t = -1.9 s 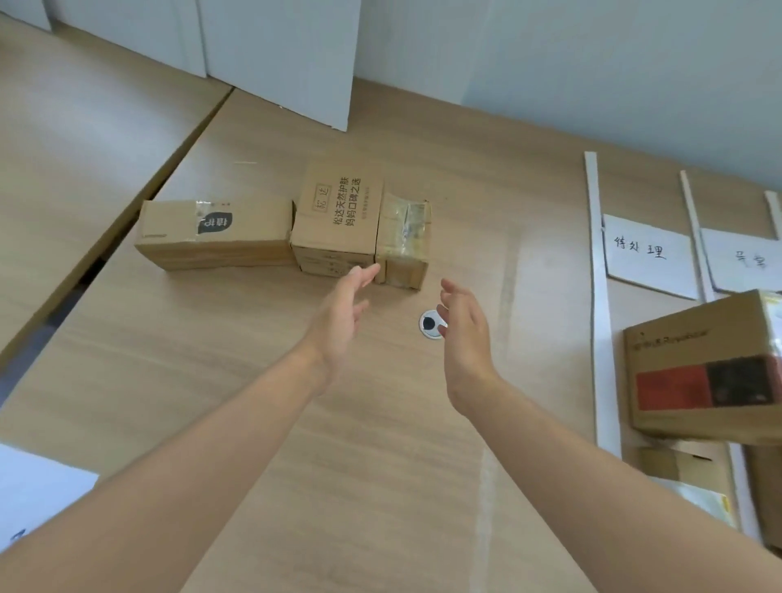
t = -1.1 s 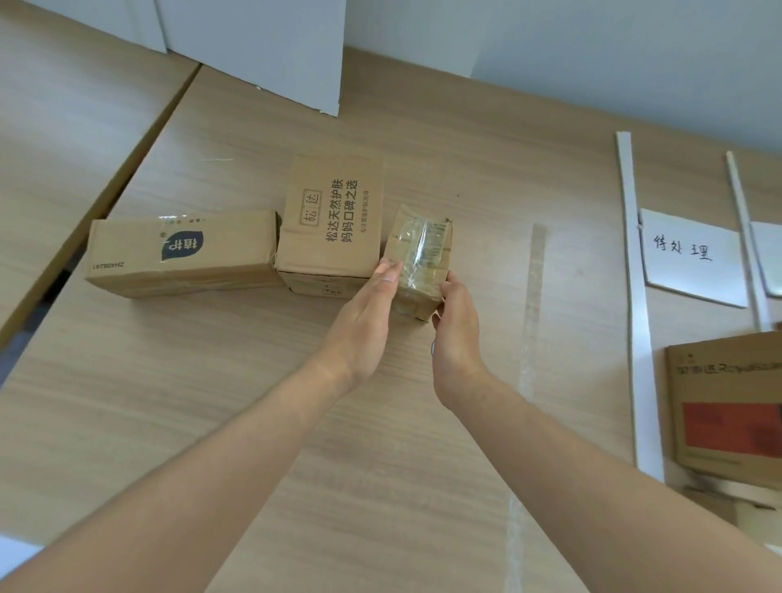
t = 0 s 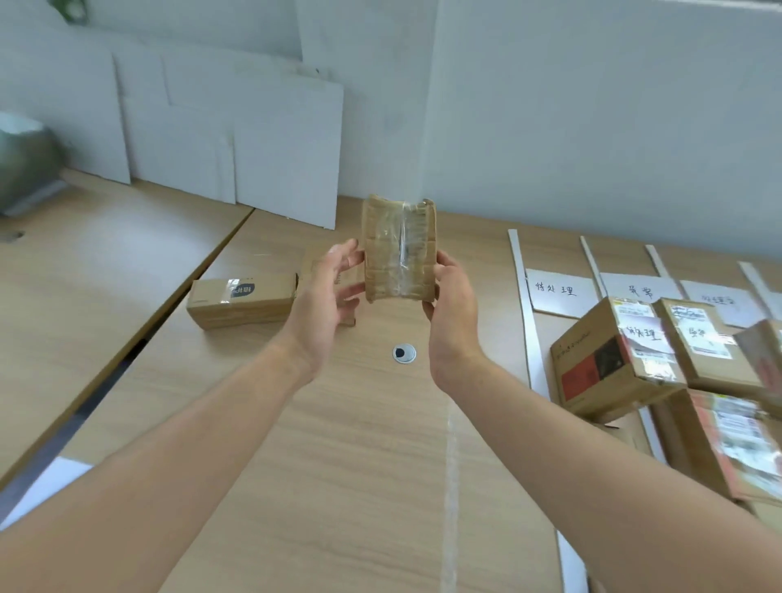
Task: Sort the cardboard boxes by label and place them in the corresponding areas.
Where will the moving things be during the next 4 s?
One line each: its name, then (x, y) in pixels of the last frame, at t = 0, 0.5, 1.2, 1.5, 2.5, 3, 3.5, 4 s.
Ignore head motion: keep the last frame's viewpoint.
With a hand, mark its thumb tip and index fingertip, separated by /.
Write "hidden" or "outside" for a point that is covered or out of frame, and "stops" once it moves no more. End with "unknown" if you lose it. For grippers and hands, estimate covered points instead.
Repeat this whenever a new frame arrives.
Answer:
small taped cardboard box: (398, 249) (361, 119) (426, 122) (412, 196) (451, 258) (397, 308) (731, 452) hidden
left hand: (340, 244)/(371, 240) (168, 47)/(306, 53) (100, 113)/(225, 255) (128, 99)/(337, 122) (120, 127)/(358, 198) (17, 246)/(270, 232) (483, 357)/(640, 327) unknown
right hand: (431, 274)/(418, 252) (440, 181)/(417, 151) (550, 192)/(504, 174) (520, 277)/(453, 192) (715, 232)/(610, 171) (648, 289)/(564, 337) outside unknown

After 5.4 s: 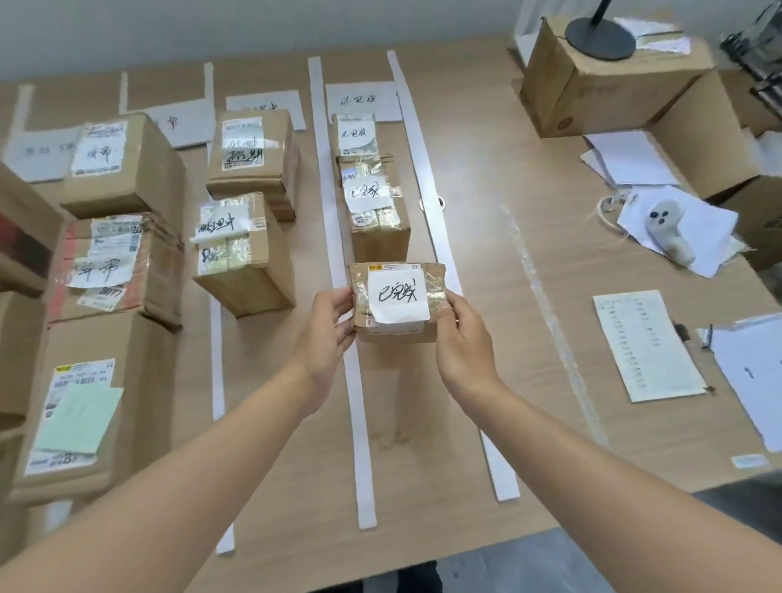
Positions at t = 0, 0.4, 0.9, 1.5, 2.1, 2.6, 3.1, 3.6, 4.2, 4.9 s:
left hand: (335, 297)/(364, 290) (349, 288)/(368, 285) (275, 257)/(289, 244) unknown
right hand: (445, 303)/(431, 289) (447, 292)/(441, 277) (440, 238)/(427, 216) unknown

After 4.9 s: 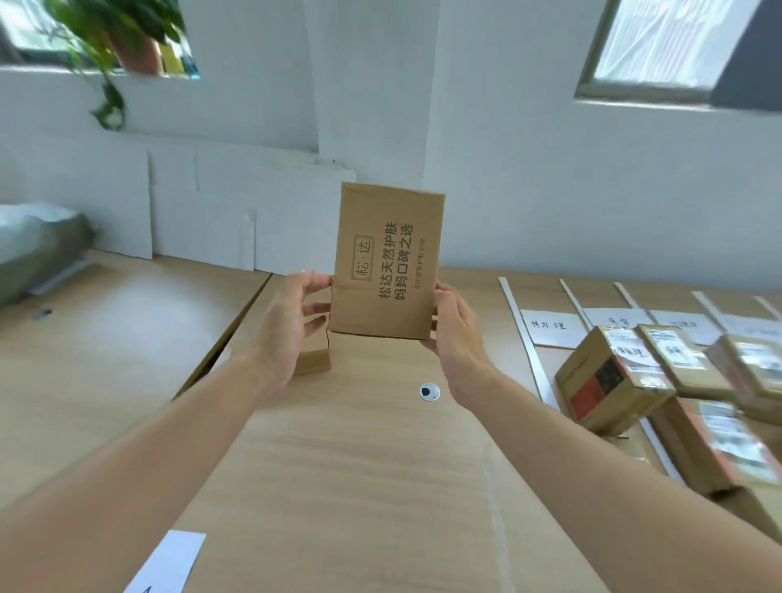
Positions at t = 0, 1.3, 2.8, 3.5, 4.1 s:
wide cardboard box with printed text and green note: (386, 262) outside (624, 461) (586, 464) (650, 447)
right hand: (435, 297)/(409, 284) outside outside outside outside

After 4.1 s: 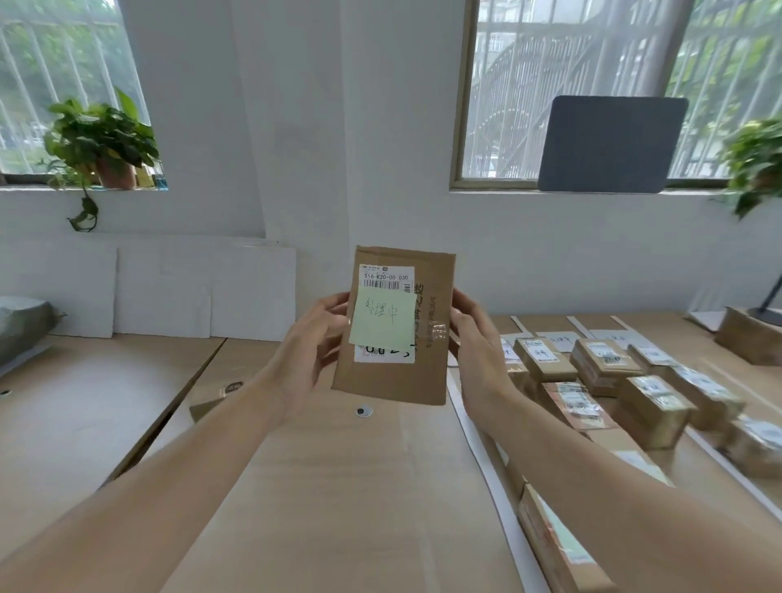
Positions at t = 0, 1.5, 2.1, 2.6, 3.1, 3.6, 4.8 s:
wide cardboard box with printed text and green note: (395, 325) outside (749, 474) (745, 481) stops
left hand: (348, 322)/(361, 296) (752, 447)/(752, 444) (726, 460)/(739, 461) (724, 461)/(727, 455) (707, 409)/(692, 400) (490, 463)/(470, 449) (194, 402)/(196, 405)
right hand: (452, 315)/(440, 293) outside (778, 473)/(751, 462) outside/(755, 459) (738, 397)/(711, 387) (554, 420)/(532, 414) (296, 382)/(286, 381)

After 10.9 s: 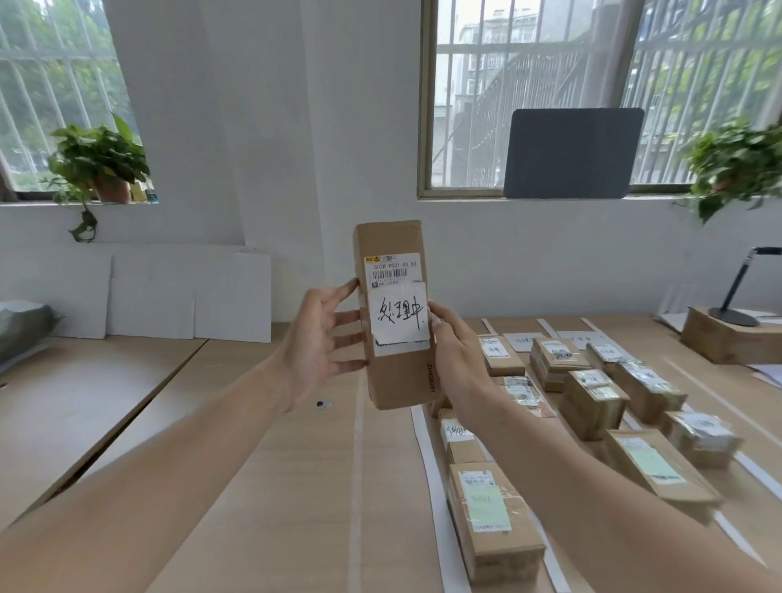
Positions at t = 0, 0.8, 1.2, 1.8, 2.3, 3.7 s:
long cardboard box with dark leaf logo: (396, 314) (650, 423) outside outside outside (707, 533)
left hand: (338, 289)/(365, 280) (603, 398)/(609, 392) (722, 476)/(731, 476) outside (736, 580)/(740, 577) (673, 520)/(672, 519)
right hand: (440, 317)/(419, 302) (684, 422)/(666, 417) outside outside outside (740, 535)/(713, 521)

